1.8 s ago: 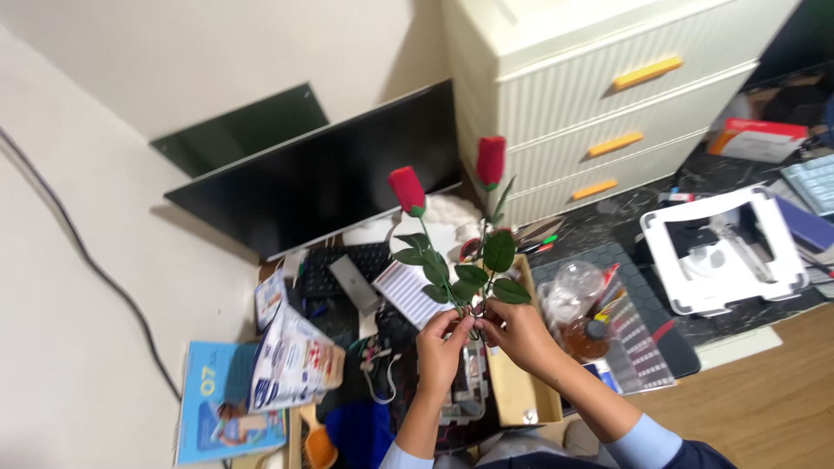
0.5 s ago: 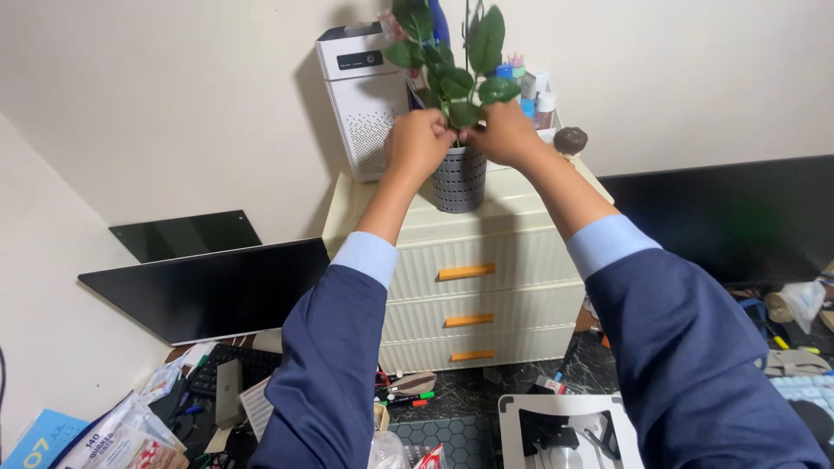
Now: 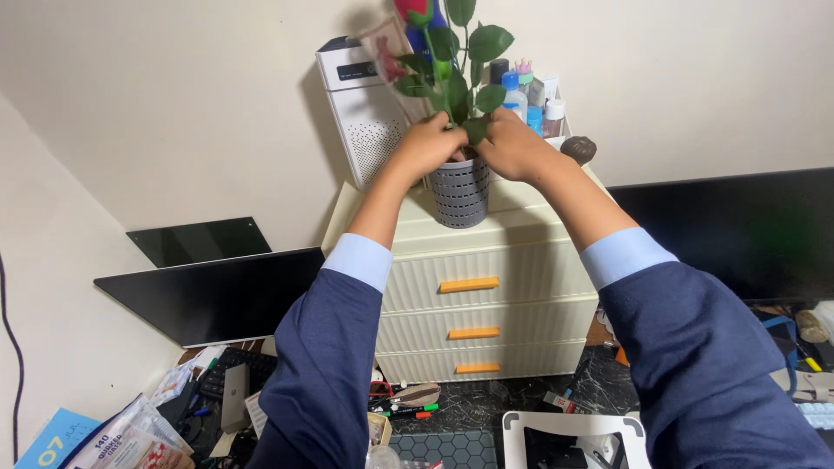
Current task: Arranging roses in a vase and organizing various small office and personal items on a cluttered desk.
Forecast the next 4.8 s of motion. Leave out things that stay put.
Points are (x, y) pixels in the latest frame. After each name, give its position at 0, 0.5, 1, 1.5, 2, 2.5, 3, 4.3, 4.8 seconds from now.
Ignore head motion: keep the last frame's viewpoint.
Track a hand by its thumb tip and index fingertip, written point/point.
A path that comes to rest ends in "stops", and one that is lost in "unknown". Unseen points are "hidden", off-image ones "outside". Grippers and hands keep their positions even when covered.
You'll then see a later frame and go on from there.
bunch of red artificial roses: (451, 63) (446, 61) (438, 62) (436, 60) (440, 67) (445, 73) (444, 75) (399, 95) (398, 101)
gray perforated vase: (459, 193) (459, 193) (459, 193) (459, 193) (459, 193) (459, 193) (459, 193) (401, 177) (399, 171)
left hand: (468, 143)/(467, 122) (469, 119)/(453, 120) (472, 141)/(474, 133) (455, 121)/(439, 110) (463, 144)/(452, 135) (443, 106)/(428, 100) (439, 98)/(429, 113) (421, 199)/(362, 157) (419, 190)/(356, 155)
right hand: (467, 130)/(468, 133) (466, 123)/(467, 110) (473, 86)/(475, 77) (461, 99)/(462, 78) (467, 134)/(467, 117) (456, 112)/(477, 93) (456, 125)/(482, 79) (406, 185)/(436, 126) (424, 201)/(443, 153)

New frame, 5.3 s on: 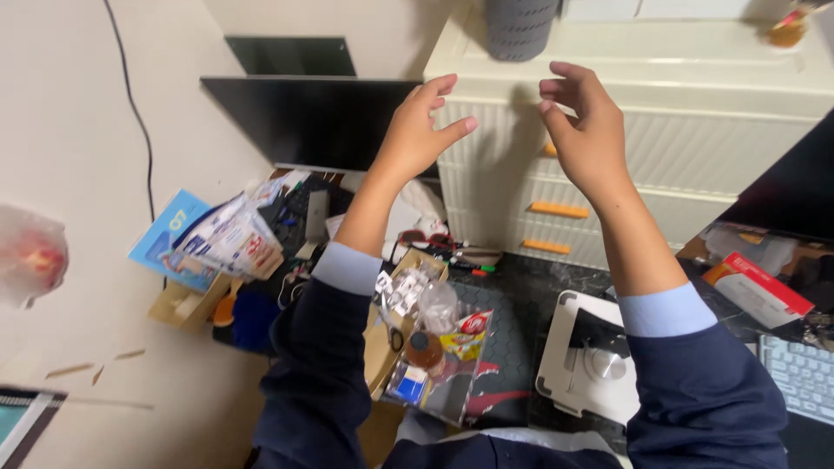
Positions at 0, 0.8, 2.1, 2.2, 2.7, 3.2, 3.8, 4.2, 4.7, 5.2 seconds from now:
clear plastic medicine box: (318, 331) (318, 331) (324, 311) (321, 308) (302, 301) (293, 298) (274, 284) (256, 275) (227, 265) (224, 254)
gray eyeglass case: (317, 215) (317, 215) (317, 215) (317, 215) (317, 215) (317, 215) (317, 215) (317, 215) (266, 202) (283, 203)
left hand: (475, 125)/(447, 72) (374, 265)/(377, 254) (346, 304)/(352, 298) (346, 300)/(353, 294) (328, 297)/(333, 291) (329, 302)/(333, 292) (334, 308)/(341, 301) (331, 296)/(339, 287) (325, 255)/(312, 227) (330, 240)/(321, 225)
right hand: (545, 105)/(557, 65) (404, 256)/(405, 238) (365, 333)/(366, 308) (367, 326)/(368, 305) (364, 301)/(365, 295) (359, 321)/(354, 307) (358, 311)/(351, 297) (354, 305)/(347, 291) (343, 296)/(339, 285) (348, 299)/(345, 287)

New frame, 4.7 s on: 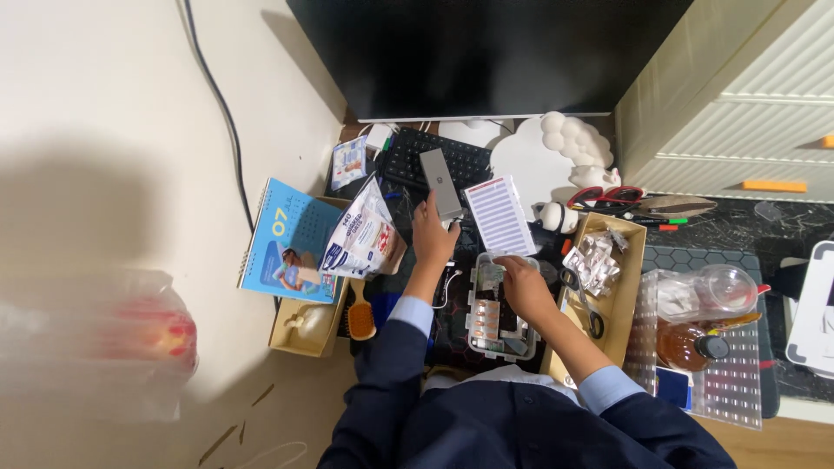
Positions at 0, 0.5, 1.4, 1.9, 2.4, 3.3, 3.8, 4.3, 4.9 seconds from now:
clear plastic medicine box: (502, 309) (510, 298) (522, 310) (522, 310) (522, 310) (522, 310) (522, 310) (434, 286) (469, 302)
gray eyeglass case: (440, 182) (435, 177) (493, 259) (488, 264) (437, 274) (402, 267) (382, 255) (389, 258) (382, 263)
left hand: (456, 223)/(433, 190) (448, 201)/(429, 183) (460, 273)/(470, 260) (455, 277)/(475, 270) (448, 297)/(441, 274) (402, 292)/(402, 270) (376, 276)/(383, 257) (382, 279)/(384, 261) (382, 288)/(376, 259)
right hand: (507, 274)/(495, 261) (511, 275)/(500, 261) (520, 268)/(512, 270) (518, 270)/(509, 267) (481, 295)/(482, 267) (474, 281)/(478, 271) (492, 231)/(511, 221) (445, 274)/(447, 261) (424, 245)/(439, 229)

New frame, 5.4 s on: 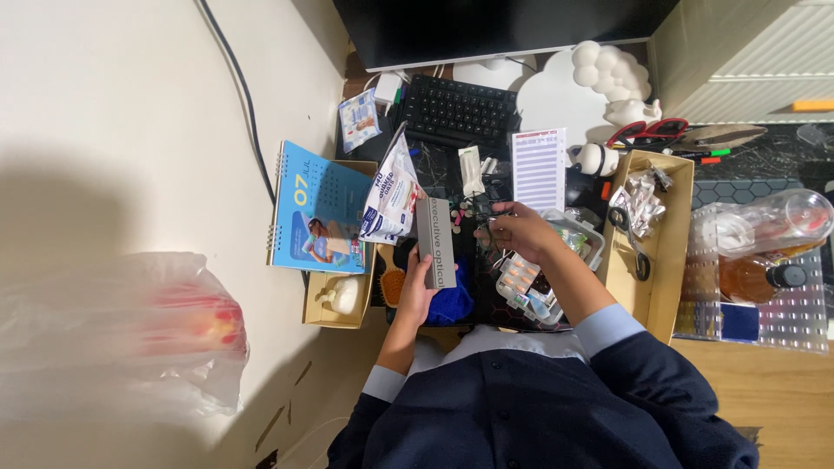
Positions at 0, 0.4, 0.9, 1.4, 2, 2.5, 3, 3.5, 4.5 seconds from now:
gray eyeglass case: (437, 242) (490, 245) (542, 251) (554, 257) (543, 254) (528, 244) (530, 239) (531, 242) (543, 258)
thin-framed eyeglasses: (485, 221) (520, 232) (536, 229) (549, 234) (548, 238) (525, 237) (503, 232) (485, 240) hidden
left hand: (427, 256)/(430, 239) (469, 258)/(467, 238) (509, 264)/(498, 237) (512, 266)/(507, 242) (500, 261)/(487, 236) (495, 254)/(477, 233) (498, 255)/(480, 232) (488, 255)/(471, 231) (495, 256)/(500, 246)
right hand: (495, 222)/(494, 208) (530, 244)/(527, 217) (527, 235)/(533, 227) (530, 238)/(542, 225) (544, 228)/(534, 233) (528, 228)/(521, 220) (511, 238)/(514, 232) (536, 216)/(533, 198) (521, 232)/(538, 192)

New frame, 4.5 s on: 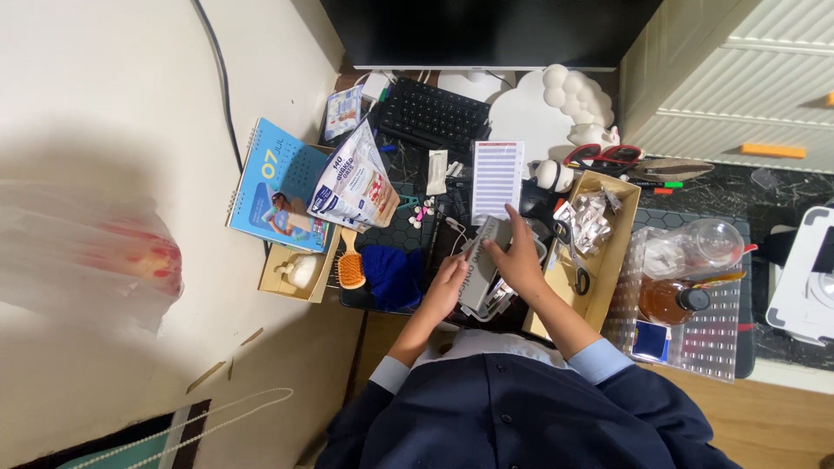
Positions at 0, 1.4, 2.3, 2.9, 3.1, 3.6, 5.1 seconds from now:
gray eyeglass case: (483, 263) (503, 258) stops
small white and green packet: (437, 172) (444, 178) (476, 236) (509, 242) (538, 235) (658, 184) (598, 228)
orange wooden hairbrush: (351, 264) (351, 264) (351, 264) (351, 264) (351, 264) (351, 264) (353, 245)
left hand: (464, 262)/(471, 254) (440, 218)/(452, 189) (460, 244)/(464, 242) (482, 244)/(489, 248) (518, 256)/(519, 244) (524, 264)/(524, 249) (373, 269)/(373, 250)
right hand: (486, 242)/(508, 205) (512, 236)/(509, 215) (489, 234)/(492, 226) (510, 249)/(522, 223) (539, 241)/(562, 207) (644, 194)/(672, 184) (398, 292)/(381, 258)

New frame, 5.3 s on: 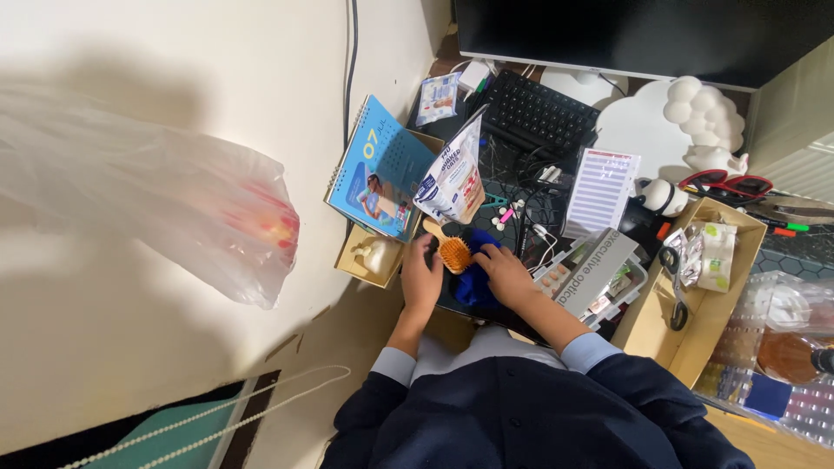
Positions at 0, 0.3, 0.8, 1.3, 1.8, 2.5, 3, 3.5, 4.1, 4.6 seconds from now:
Quaker oats pouch: (453, 176) (455, 178) (511, 186) (516, 189) (517, 199) (492, 188) (477, 174) (468, 180) (420, 193) (430, 203)
blue cloth: (477, 271) (488, 259) (513, 258) stops
left hand: (440, 255)/(434, 235) (453, 216)/(439, 200) (506, 237)/(501, 210) (489, 224)/(486, 201) (496, 232)/(477, 200) (513, 227)/(464, 173) (477, 226)/(440, 180) (525, 255)/(527, 261) (474, 202)/(450, 173) (476, 202)/(455, 180)
right hand: (494, 280)/(473, 257) (508, 275)/(491, 248) (504, 248)/(511, 217) (527, 217)/(536, 189) (535, 204)/(534, 160) (503, 196)/(495, 170) (481, 187)/(482, 160) (487, 181)/(478, 170) (495, 183)/(486, 178) (450, 138)/(467, 135)

